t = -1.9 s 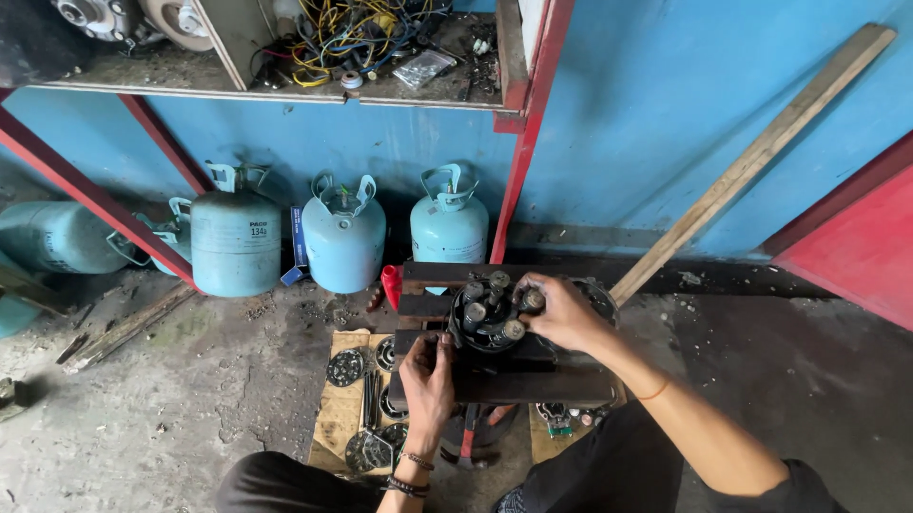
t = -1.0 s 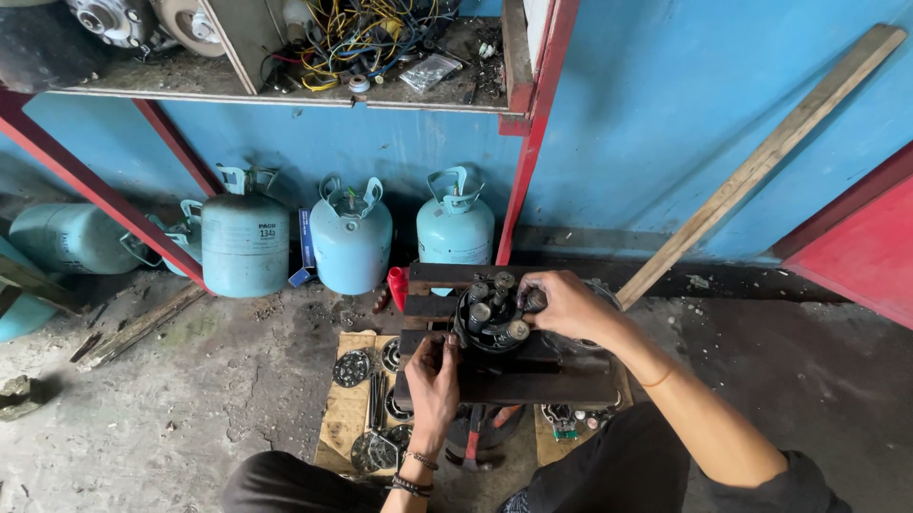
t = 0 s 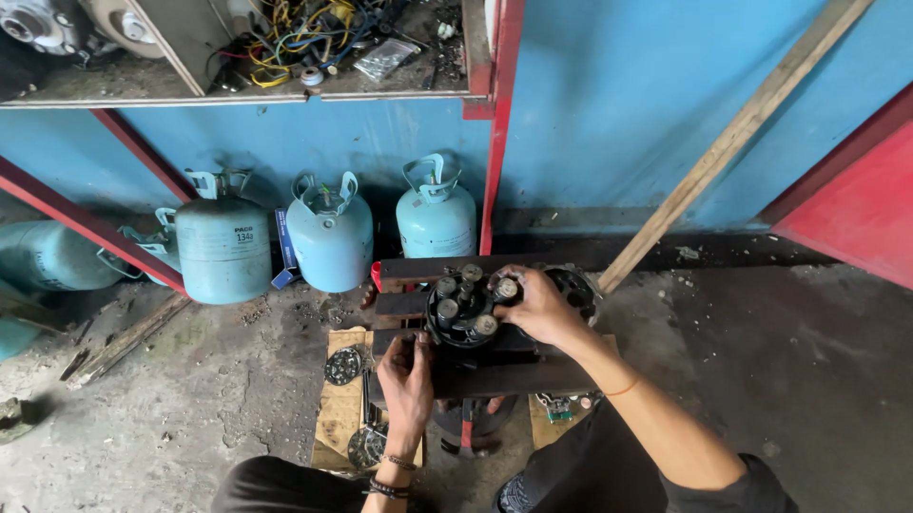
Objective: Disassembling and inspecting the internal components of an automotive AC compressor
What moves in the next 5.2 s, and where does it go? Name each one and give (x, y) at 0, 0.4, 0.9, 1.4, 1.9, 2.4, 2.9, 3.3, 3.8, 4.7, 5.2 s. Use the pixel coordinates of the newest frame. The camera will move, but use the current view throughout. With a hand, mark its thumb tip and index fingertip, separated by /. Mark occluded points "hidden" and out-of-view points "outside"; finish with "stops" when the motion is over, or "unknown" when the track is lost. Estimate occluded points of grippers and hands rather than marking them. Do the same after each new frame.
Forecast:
left hand: (423, 337)/(431, 352) (426, 336)/(434, 352) (424, 335)/(429, 358) (419, 337)/(426, 355) (406, 328)/(406, 325) (400, 317)/(400, 302) (403, 315)/(404, 307) (400, 315)/(401, 300) (400, 316)/(401, 304) (424, 327)/(418, 299) (424, 332)/(419, 311)
right hand: (501, 316)/(492, 285) (502, 312)/(499, 269) (501, 306)/(491, 275) (498, 309)/(479, 274) (492, 311)/(487, 285) (492, 310)/(488, 286) (500, 310)/(494, 289) (501, 310)/(495, 287) (497, 311)/(493, 288) (501, 312)/(495, 286) (490, 300)/(494, 290)

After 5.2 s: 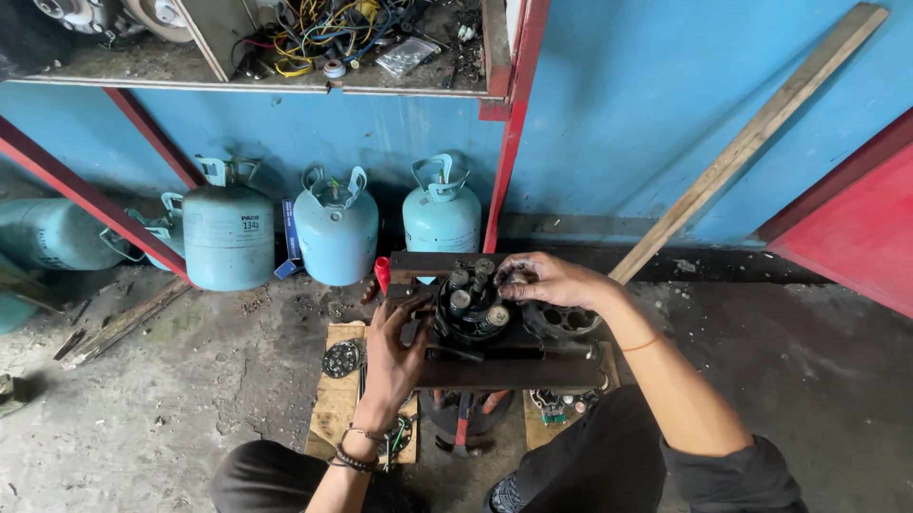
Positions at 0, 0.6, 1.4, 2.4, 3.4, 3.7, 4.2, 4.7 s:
left hand: (432, 321)/(428, 300) (441, 326)/(437, 305) (437, 341)/(434, 321) (438, 362)/(435, 339) (446, 356)/(445, 334) (442, 354)/(443, 331) stops
right hand: (497, 293)/(500, 285) (517, 258)/(523, 281) (504, 261)/(524, 283) (512, 302)/(508, 292) (513, 299)/(503, 275) (508, 301)/(515, 276) (507, 287)/(521, 277) (510, 301)/(522, 293)

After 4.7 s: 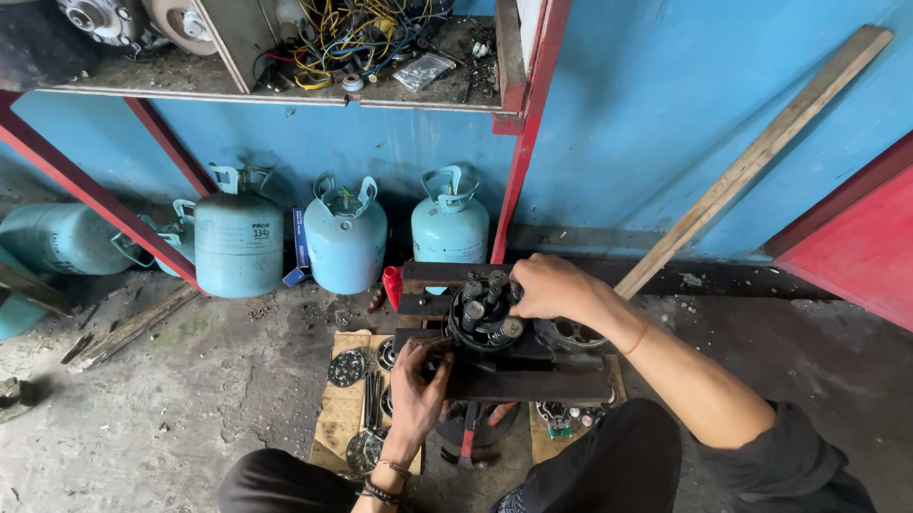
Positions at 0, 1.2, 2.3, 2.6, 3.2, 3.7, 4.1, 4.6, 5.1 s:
greasy metal compressor piston: (515, 291) (520, 292) (526, 293) (528, 293) (527, 293) (527, 292) (530, 292) (534, 298) (525, 301)
right hand: (521, 311)/(533, 303) (523, 305)/(527, 279) (521, 314)/(523, 292) (527, 307)/(526, 287) (521, 312)/(526, 289) (523, 313)/(546, 310) (529, 314)/(532, 300) (537, 322)/(525, 296) (532, 325)/(520, 297)

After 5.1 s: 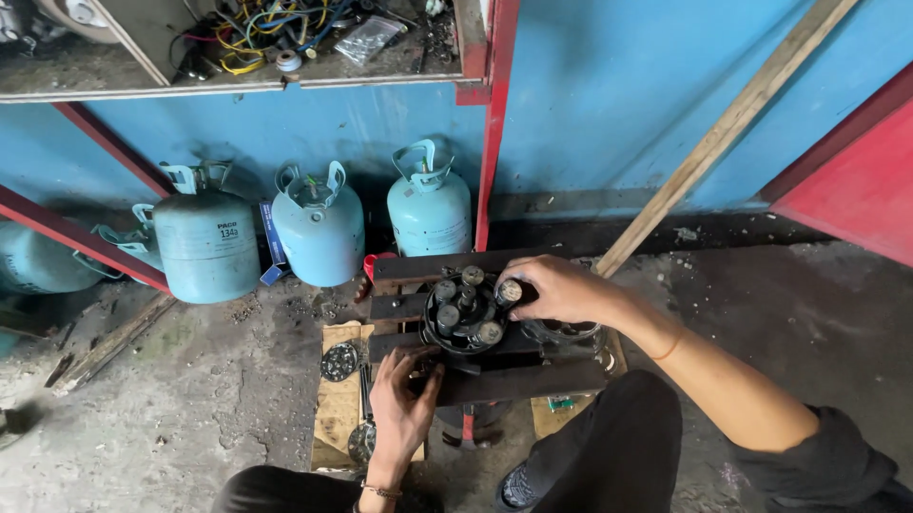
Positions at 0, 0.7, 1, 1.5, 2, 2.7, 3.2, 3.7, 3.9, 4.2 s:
right hand: (518, 317)/(504, 288) (505, 321)/(503, 290) (507, 322)/(505, 283) (506, 319)/(506, 287) (502, 321)/(506, 296) (496, 322)/(499, 288) (505, 322)/(492, 290) stops

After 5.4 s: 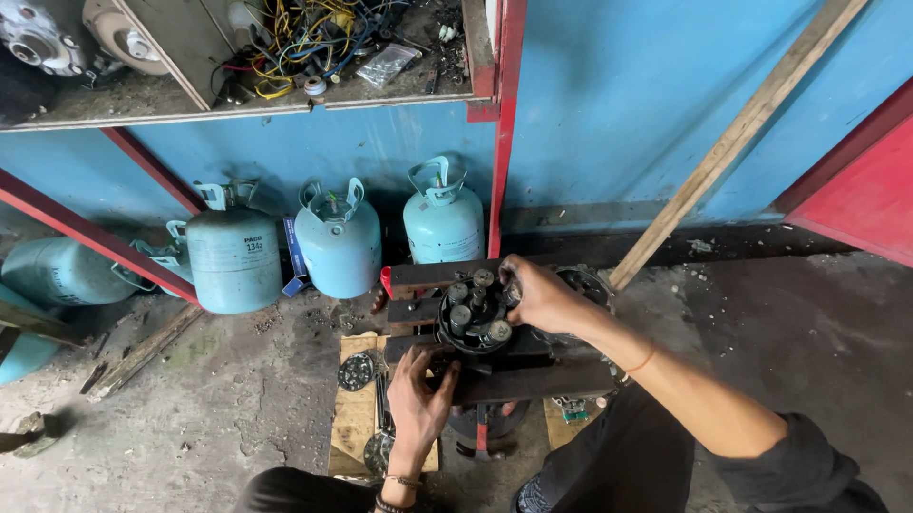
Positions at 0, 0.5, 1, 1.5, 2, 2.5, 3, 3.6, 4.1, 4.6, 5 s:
left hand: (457, 366)/(448, 358) (458, 367)/(452, 356) (459, 367)/(454, 353) (459, 367)/(451, 355) (458, 362)/(447, 357) (455, 361)/(446, 355) (460, 362)/(452, 354) (459, 365)/(450, 356) (451, 363)/(448, 350) (432, 341)/(430, 324) (493, 281)/(485, 274)
right hand: (521, 318)/(500, 284) (515, 325)/(507, 291) (526, 321)/(502, 266) (519, 325)/(498, 280) (518, 326)/(502, 289) (512, 322)/(501, 293) (516, 319)/(503, 292) (511, 319)/(500, 295) (509, 324)/(496, 296) (511, 323)/(485, 275) (498, 326)/(490, 280)

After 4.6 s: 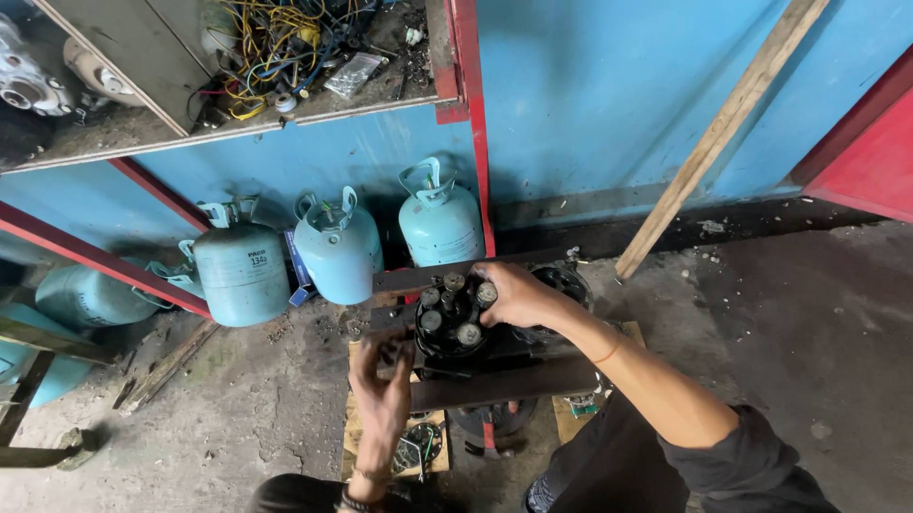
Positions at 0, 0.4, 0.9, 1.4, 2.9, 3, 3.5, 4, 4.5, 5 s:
left hand: (410, 347)/(407, 330) (459, 284)/(456, 277) (450, 288)/(451, 273) (449, 287)/(438, 266) (472, 312)/(453, 271) (469, 321)/(449, 270) (470, 319)/(450, 273) (430, 311)/(420, 266) (457, 346)/(420, 280) (461, 361)/(421, 325)
right hand: (490, 324)/(462, 276) (476, 328)/(468, 282) (474, 328)/(470, 286) (472, 326)/(466, 284) (482, 318)/(478, 298) stops

